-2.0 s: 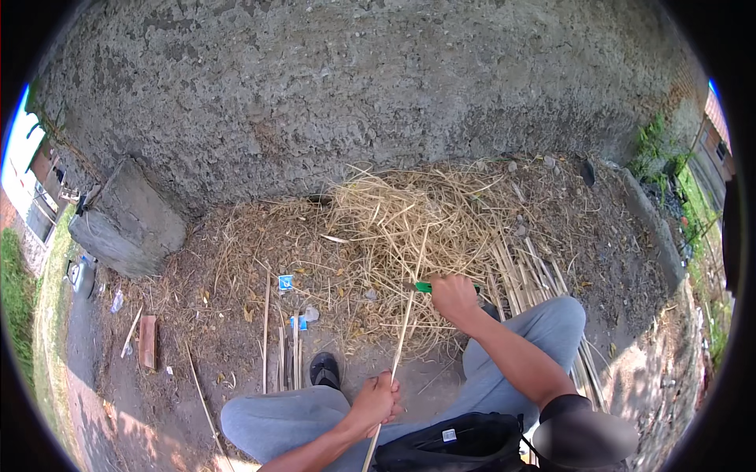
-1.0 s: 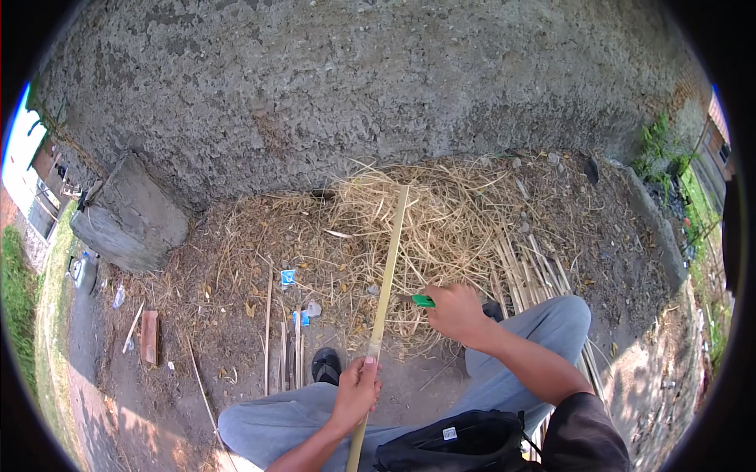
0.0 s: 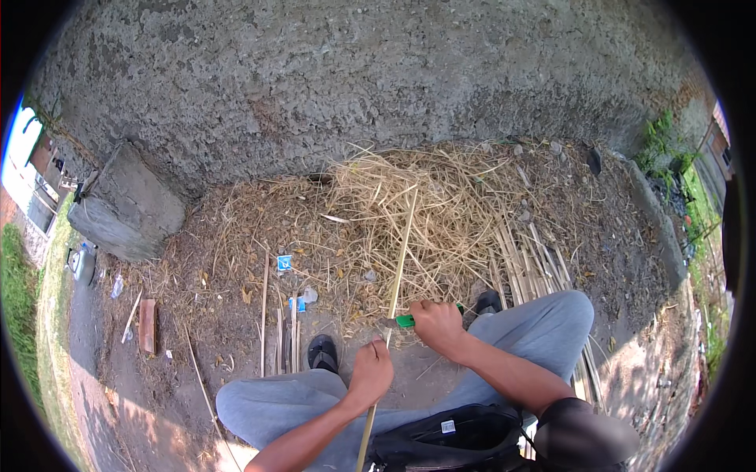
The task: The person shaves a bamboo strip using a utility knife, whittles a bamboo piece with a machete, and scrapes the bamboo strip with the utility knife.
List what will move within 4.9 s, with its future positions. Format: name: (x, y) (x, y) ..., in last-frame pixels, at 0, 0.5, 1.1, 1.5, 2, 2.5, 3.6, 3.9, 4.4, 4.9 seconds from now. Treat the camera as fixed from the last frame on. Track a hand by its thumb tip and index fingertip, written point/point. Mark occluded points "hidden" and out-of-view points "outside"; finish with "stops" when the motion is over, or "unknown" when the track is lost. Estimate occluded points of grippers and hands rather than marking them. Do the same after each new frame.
long flat bamboo strip: (390, 328) (395, 344) (384, 327) (390, 332) (385, 339) (407, 357) (374, 329) (383, 329) (390, 334) (389, 333)
green utility knife: (416, 319) (465, 256) (413, 321) (414, 318) (411, 313) (462, 262) (448, 281) (436, 308) (413, 334) (413, 330)
left hand: (381, 339)/(385, 358) (375, 358)/(377, 375) (395, 356)/(380, 372) (403, 379)/(384, 372) (394, 378)/(385, 380) (405, 398)/(395, 402) (370, 354)/(362, 358) (376, 351)/(379, 360) (380, 350)/(392, 370) (379, 343)/(388, 366)
right hand: (420, 313)/(422, 313) (468, 264)/(470, 261) (415, 320)/(417, 317) (417, 315)/(420, 314) (414, 309)/(417, 309) (465, 269)/(466, 269) (446, 284)/(453, 285) (435, 308)/(437, 308) (418, 335)/(416, 329) (419, 329)/(420, 327)

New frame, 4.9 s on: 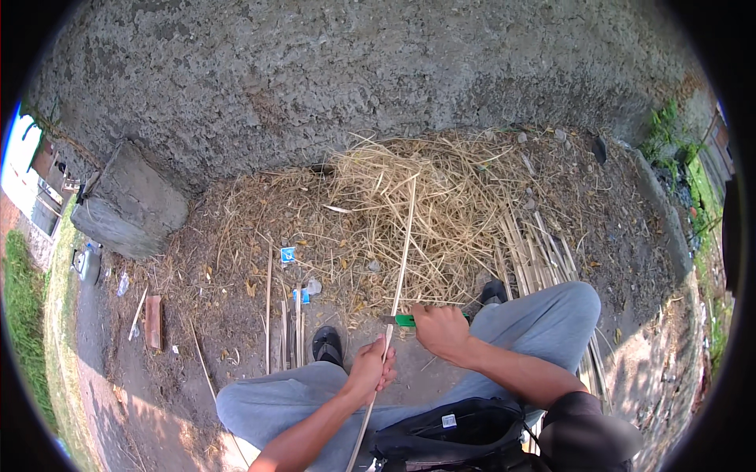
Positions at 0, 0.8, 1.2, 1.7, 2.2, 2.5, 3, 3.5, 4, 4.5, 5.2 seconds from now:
long flat bamboo strip: (391, 324) (396, 323) (398, 327) (403, 343) (393, 364) (391, 370) (387, 381) (364, 367) (374, 345) (390, 350) (384, 352)
green utility knife: (416, 321) (421, 317) (426, 307) (440, 274) (443, 278) (447, 280) (450, 289) (448, 278) (490, 232) (495, 225) (458, 274)
left hand: (380, 334)/(390, 357) (390, 324)/(398, 346) (391, 329)/(400, 351) (394, 352)/(398, 375) (381, 379)/(381, 404) (377, 384)/(376, 409) (375, 393)/(376, 416) (350, 382)/(351, 406) (353, 357)/(345, 384) (376, 366)/(358, 379) (368, 339)/(387, 375)
right hand: (422, 321)/(423, 318) (426, 319)/(430, 316) (427, 305)/(430, 305) (446, 276)/(447, 278) (446, 281)/(446, 281) (447, 283)/(447, 285) (450, 292)/(449, 293) (452, 285)/(455, 282) (466, 217)/(471, 230) (474, 225)/(481, 216) (449, 297)/(447, 273)

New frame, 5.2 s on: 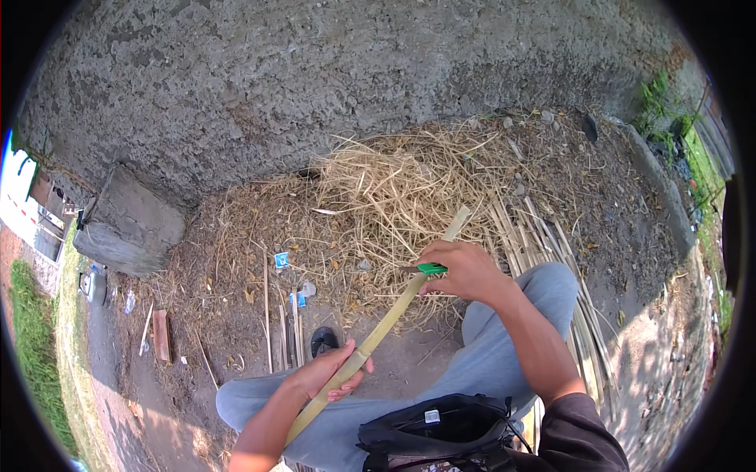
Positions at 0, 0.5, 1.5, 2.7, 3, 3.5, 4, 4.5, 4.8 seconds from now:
long flat bamboo strip: (365, 350) (365, 351) (372, 344) (369, 348) (372, 349) (371, 315) stops
green utility knife: (433, 269) (433, 270) (498, 222) (485, 223) (472, 244) (416, 290) (416, 281) (415, 287) (410, 296)
left hand: (349, 339)/(371, 372) (355, 342)/(371, 364) (358, 345)/(372, 363) (358, 342)/(376, 359) (360, 344)/(377, 362) (362, 322)/(368, 330) (367, 325)/(377, 341) (372, 320)/(377, 343) (367, 321)/(371, 345)
right hand: (425, 293)/(423, 269) (423, 293)/(423, 267) (482, 201)/(476, 216) (451, 228)/(458, 215) (452, 228)/(458, 229) (394, 278)/(391, 289) (395, 280)/(398, 290) (410, 294)/(421, 296) (408, 298)/(414, 297)

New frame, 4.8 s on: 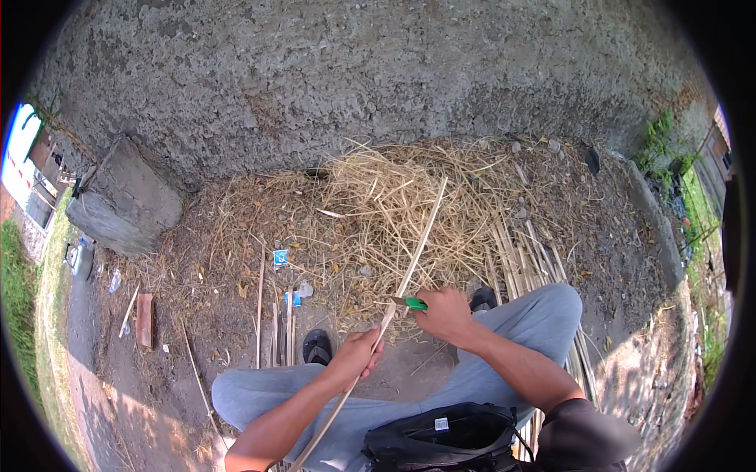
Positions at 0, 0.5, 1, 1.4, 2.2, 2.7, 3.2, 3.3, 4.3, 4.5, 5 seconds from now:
long flat bamboo strip: (386, 320) (391, 314) (393, 304) (391, 309) (392, 317) (389, 325) (388, 328) (390, 337) (368, 337) (368, 327) (369, 320)
green utility knife: (419, 304) (414, 298) (427, 289) (422, 294) (419, 300) (420, 299) (420, 290) (429, 279) (453, 262) (439, 249) (421, 299)
left hand: (376, 326)/(379, 350) (385, 321)/(386, 343) (380, 318)/(383, 337) (410, 330)/(389, 343) (396, 344)/(390, 343) (390, 354)/(384, 348) (390, 359)/(383, 351) (392, 366)/(384, 359) (375, 376)/(363, 376) (359, 342)/(359, 351) (361, 329)/(368, 345)
right hand: (418, 306)/(423, 305) (422, 296)/(425, 296) (435, 288)/(435, 289) (429, 297)/(430, 295) (425, 299)/(427, 299) (422, 295)/(423, 288) (425, 288)/(425, 288) (430, 281)/(432, 282) (456, 272)/(460, 270) (436, 260)/(443, 264) (422, 302)/(425, 302)

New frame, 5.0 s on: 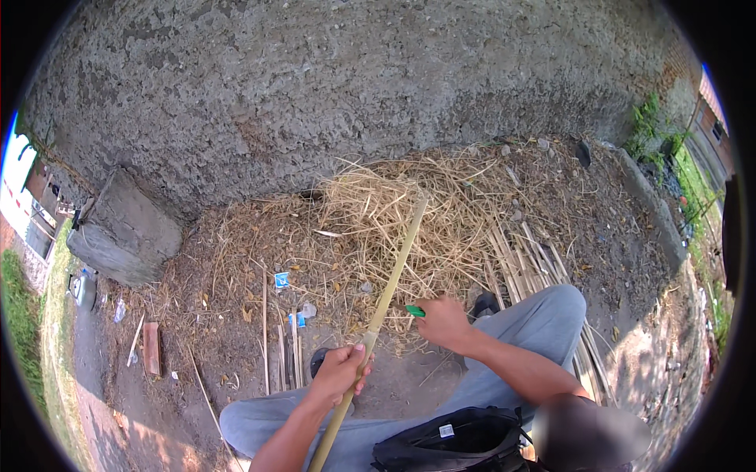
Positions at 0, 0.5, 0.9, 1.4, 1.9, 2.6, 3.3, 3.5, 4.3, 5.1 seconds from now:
long flat bamboo strip: (371, 336) (383, 338) (407, 356) (379, 333) (380, 332) (385, 339) (387, 346) (385, 353) (384, 385) (374, 340)
green utility knife: (421, 312) (410, 322) (442, 280) (407, 318) (406, 319) (410, 315) (417, 292) (419, 284) (454, 264) (431, 290)
left hand: (364, 345)/(372, 360) (375, 344)/(382, 360) (398, 360)/(401, 377) (375, 345)/(378, 361) (397, 353)/(386, 368) (404, 372)/(390, 365) (401, 382)/(386, 377) (397, 389)/(382, 386) (384, 425)/(368, 425) (384, 363)/(370, 366)
right hand: (421, 314)/(424, 314) (413, 322)/(415, 320) (444, 286)/(445, 286) (414, 315)/(416, 315) (410, 316)/(415, 316) (411, 312)/(413, 309) (419, 290)/(420, 292) (421, 284)/(421, 286) (448, 267)/(448, 267) (429, 293)/(431, 296)

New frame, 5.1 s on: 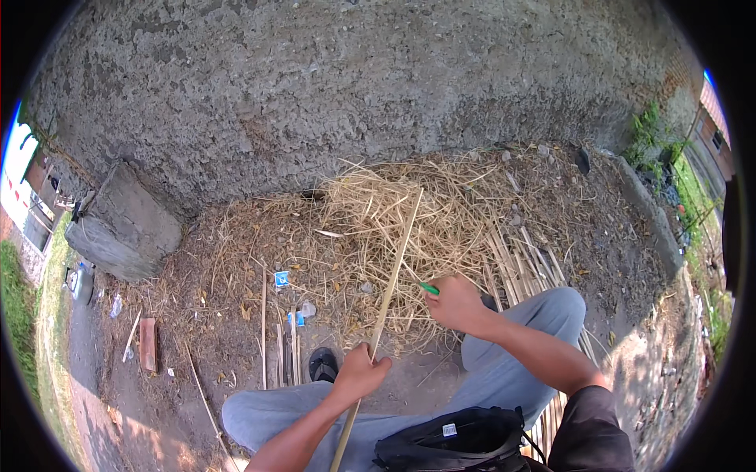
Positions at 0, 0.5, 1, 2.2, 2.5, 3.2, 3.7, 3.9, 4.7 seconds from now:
long flat bamboo strip: (376, 339) (381, 333) (383, 340) (380, 359) (352, 346) (361, 348) (332, 297) (337, 281) (361, 288)
green utility knife: (433, 290) (406, 318) (407, 311) (430, 246) (452, 259) (478, 236) (490, 247) (500, 238) (475, 257)
left hand: (386, 361)/(372, 364) (385, 355)/(376, 354) (389, 368)/(379, 360) (382, 394)/(372, 393) (357, 384)/(342, 379) (357, 388)/(343, 376) (282, 313)/(291, 293) (297, 293)/(303, 277) (337, 298)/(343, 285)
right hand: (431, 293)/(433, 296) (410, 320)/(413, 320) (410, 310)/(413, 312) (433, 249)/(434, 250) (457, 263)/(458, 257) (454, 243)/(476, 252) (527, 197)/(492, 203) (531, 203)/(496, 206) (482, 213)/(467, 230)

